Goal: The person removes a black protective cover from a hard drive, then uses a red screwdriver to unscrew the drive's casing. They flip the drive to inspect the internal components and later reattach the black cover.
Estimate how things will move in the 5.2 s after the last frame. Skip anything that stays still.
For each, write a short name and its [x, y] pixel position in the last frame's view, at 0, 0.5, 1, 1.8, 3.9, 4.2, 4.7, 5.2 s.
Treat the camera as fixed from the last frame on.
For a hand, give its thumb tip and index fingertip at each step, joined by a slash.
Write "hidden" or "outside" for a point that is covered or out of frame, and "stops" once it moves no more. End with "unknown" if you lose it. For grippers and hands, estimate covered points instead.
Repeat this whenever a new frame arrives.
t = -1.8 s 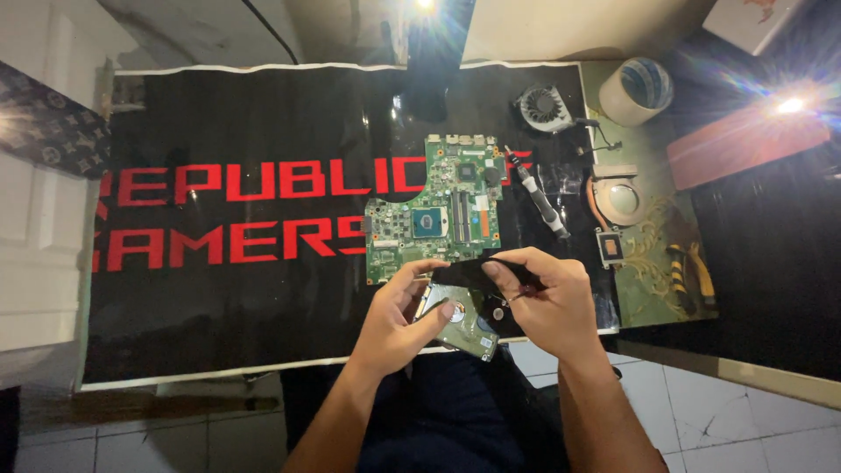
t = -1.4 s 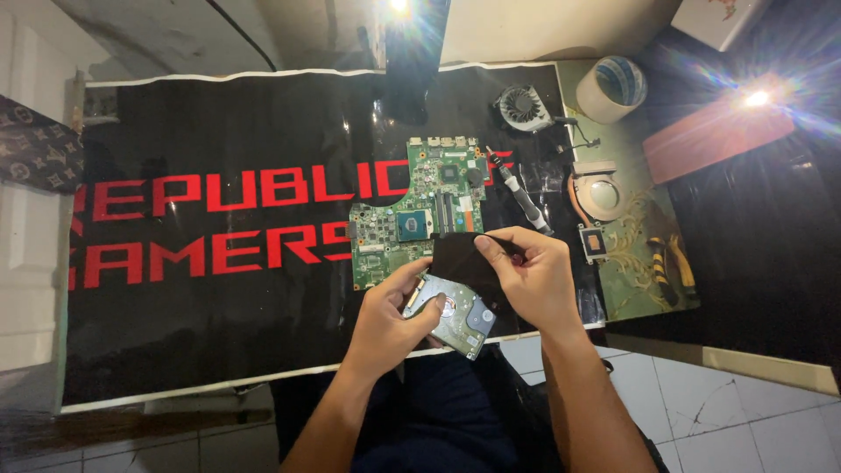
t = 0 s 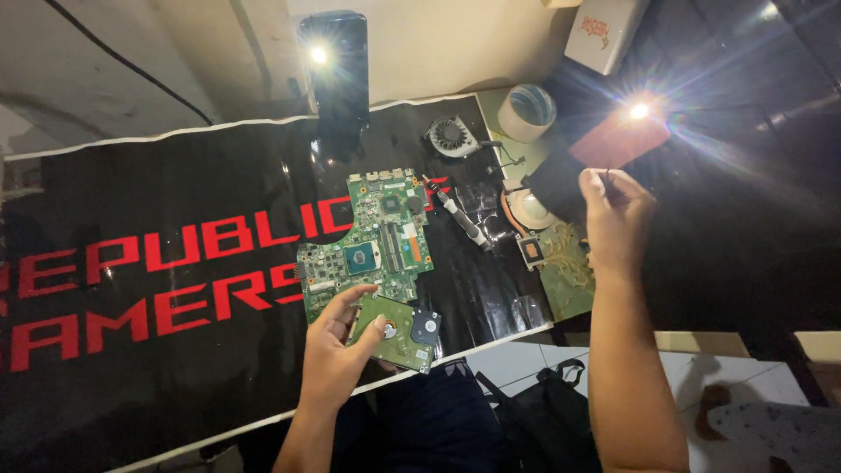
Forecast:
hard drive with green circuit board: [393, 331] [395, 334] [395, 333] [389, 319] [362, 292] [352, 291] [341, 289] [340, 292]
black protective cover: [559, 188] [510, 213] [495, 213] [501, 210] stops
red screwdriver: hidden [549, 212] [526, 200] [450, 329] hidden hidden [426, 299] [426, 300]
left hand: [383, 321]/[378, 291] [384, 323]/[380, 292] [385, 323]/[380, 292] [378, 316]/[361, 280] [313, 290]/[387, 273] [307, 296]/[375, 262] [297, 295]/[364, 271] [290, 292]/[359, 268]
right hand: [589, 174]/[582, 188] [523, 201]/[546, 195] [502, 197]/[529, 190] [404, 357]/[413, 282] unknown

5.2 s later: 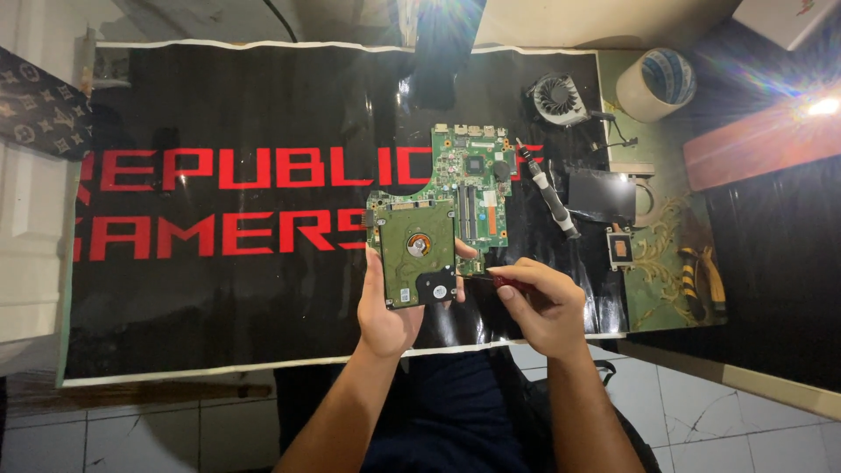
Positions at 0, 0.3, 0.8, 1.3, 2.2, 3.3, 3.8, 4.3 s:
hard drive with green circuit board: [418, 254] [418, 254] [417, 249] [428, 248] [436, 250] stops
red screwdriver: [503, 280] [507, 282] [506, 289] [496, 294] [498, 293] [505, 302] stops
left hand: [365, 243]/[442, 232] [366, 242]/[443, 232] [369, 243]/[447, 233] [384, 250]/[455, 236] [400, 267]/[457, 240] [406, 274]/[458, 245] stops
right hand: [498, 281]/[489, 270] [501, 282]/[489, 270] [505, 286]/[490, 279] [501, 295]/[495, 288] [500, 294]/[496, 287] [508, 302]/[504, 293] [508, 304]/[502, 294] [507, 304]/[497, 291]

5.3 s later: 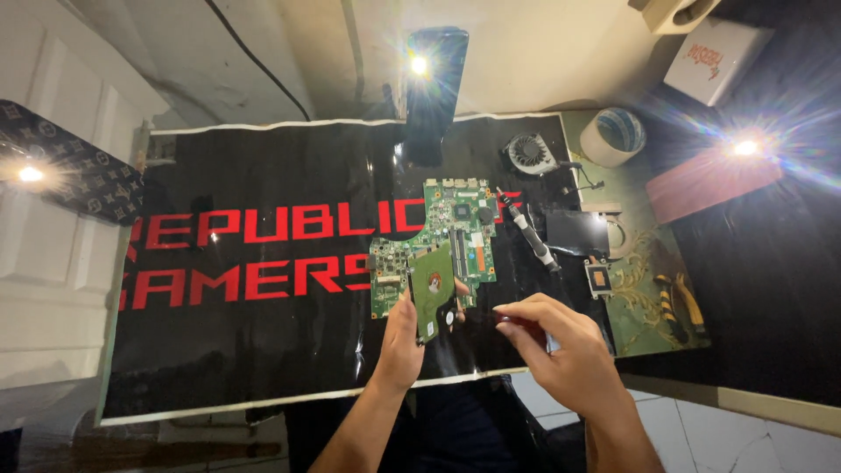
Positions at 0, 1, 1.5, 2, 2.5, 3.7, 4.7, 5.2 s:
hard drive with green circuit board: [434, 292] [416, 180] [402, 183] [400, 188] [406, 193] [411, 176] [416, 192] [419, 191]
red screwdriver: [510, 319] [505, 142] [495, 164] [494, 147] [488, 154] [472, 166] [481, 159] [481, 161]
left hand: [410, 298]/[456, 283] [378, 161]/[442, 169] [370, 168]/[421, 155] [363, 165]/[412, 142] [378, 171]/[423, 152] [378, 166]/[411, 145] [385, 166]/[427, 156] [389, 168]/[424, 155]
right hand: [501, 328]/[496, 316] [513, 142]/[504, 130] [492, 167]/[492, 161] [498, 140]/[513, 104] [492, 155]/[505, 122] [472, 163]/[479, 133] [484, 160]/[501, 125] [481, 162]/[497, 127]

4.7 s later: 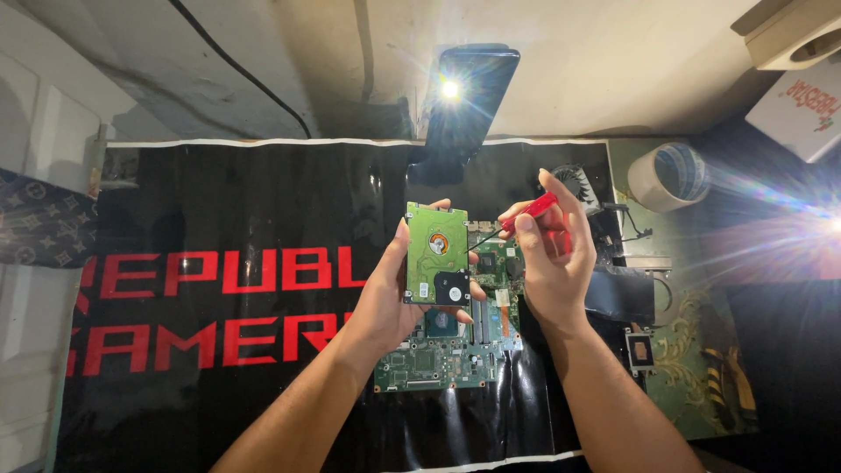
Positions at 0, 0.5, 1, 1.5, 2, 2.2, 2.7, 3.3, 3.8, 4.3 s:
red screwdriver: [520, 217] [526, 226] [550, 232] [525, 219] [536, 222] [540, 219] [550, 223] [554, 229] [577, 213] [567, 216]
left hand: [401, 225]/[452, 206] [406, 228]/[449, 205] [428, 245]/[448, 203] [430, 249]/[438, 198] [416, 242]/[428, 191] [418, 242]/[431, 192] [428, 247]/[445, 198] [432, 249]/[447, 198] [404, 234]/[452, 201] [389, 235]/[454, 202]
right hand: [524, 219]/[549, 176] [521, 224]/[547, 183] [522, 227]/[555, 185] [513, 199]/[534, 162] [522, 213]/[548, 176] [527, 216]/[547, 177] [531, 221]/[556, 175] [525, 228]/[552, 184] [566, 207]/[587, 162] [566, 200]/[564, 162]

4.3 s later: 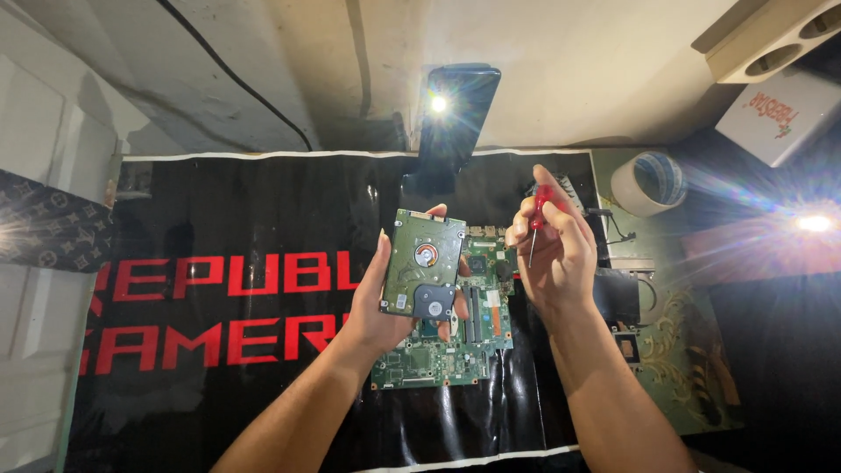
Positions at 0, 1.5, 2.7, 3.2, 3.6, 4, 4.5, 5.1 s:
hard drive with green circuit board: [422, 265] [415, 257] [426, 243] [438, 251] [445, 256] stops
red screwdriver: [539, 214] [479, 240] stops
gray and black precision screwdriver: hidden [542, 278] [510, 227] [521, 232] [518, 227] [515, 226] [516, 238] [519, 245]
left hand: [382, 238]/[443, 208] [375, 234]/[433, 203] [369, 215]/[439, 218] [368, 221]/[450, 219] [374, 225]/[451, 219] [376, 228]/[455, 221] [383, 231]/[454, 222] [391, 237]/[456, 223]
right hand: [549, 206]/[546, 171] [544, 249]/[544, 240] [517, 259]/[514, 221] [525, 233]/[564, 193] [535, 229]/[590, 185] [529, 230]/[583, 185] [523, 242]/[587, 205] [527, 253]/[592, 220]

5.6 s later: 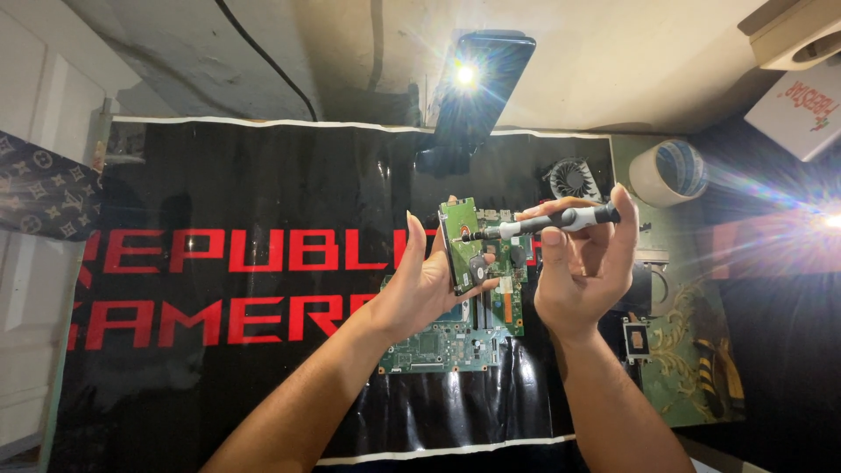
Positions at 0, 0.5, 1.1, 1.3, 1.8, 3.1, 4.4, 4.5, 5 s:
gray and black precision screwdriver: [548, 222] [548, 221] [587, 217] [570, 225] [546, 225] [548, 241] stops
left hand: [406, 215]/[467, 204] [406, 216]/[469, 201] [376, 205]/[469, 201] [405, 209]/[458, 180] [410, 215]/[451, 175] [407, 217]/[443, 189] [403, 225]/[445, 184] [405, 225]/[443, 181] [412, 232]/[446, 187]
right hand: [552, 233]/[623, 191] [548, 228]/[626, 182] [580, 201]/[602, 159] [562, 217]/[577, 172] [541, 244]/[542, 201] [467, 275]/[470, 278] [487, 269]/[472, 292] [489, 267]/[456, 277] [495, 275]/[436, 244]

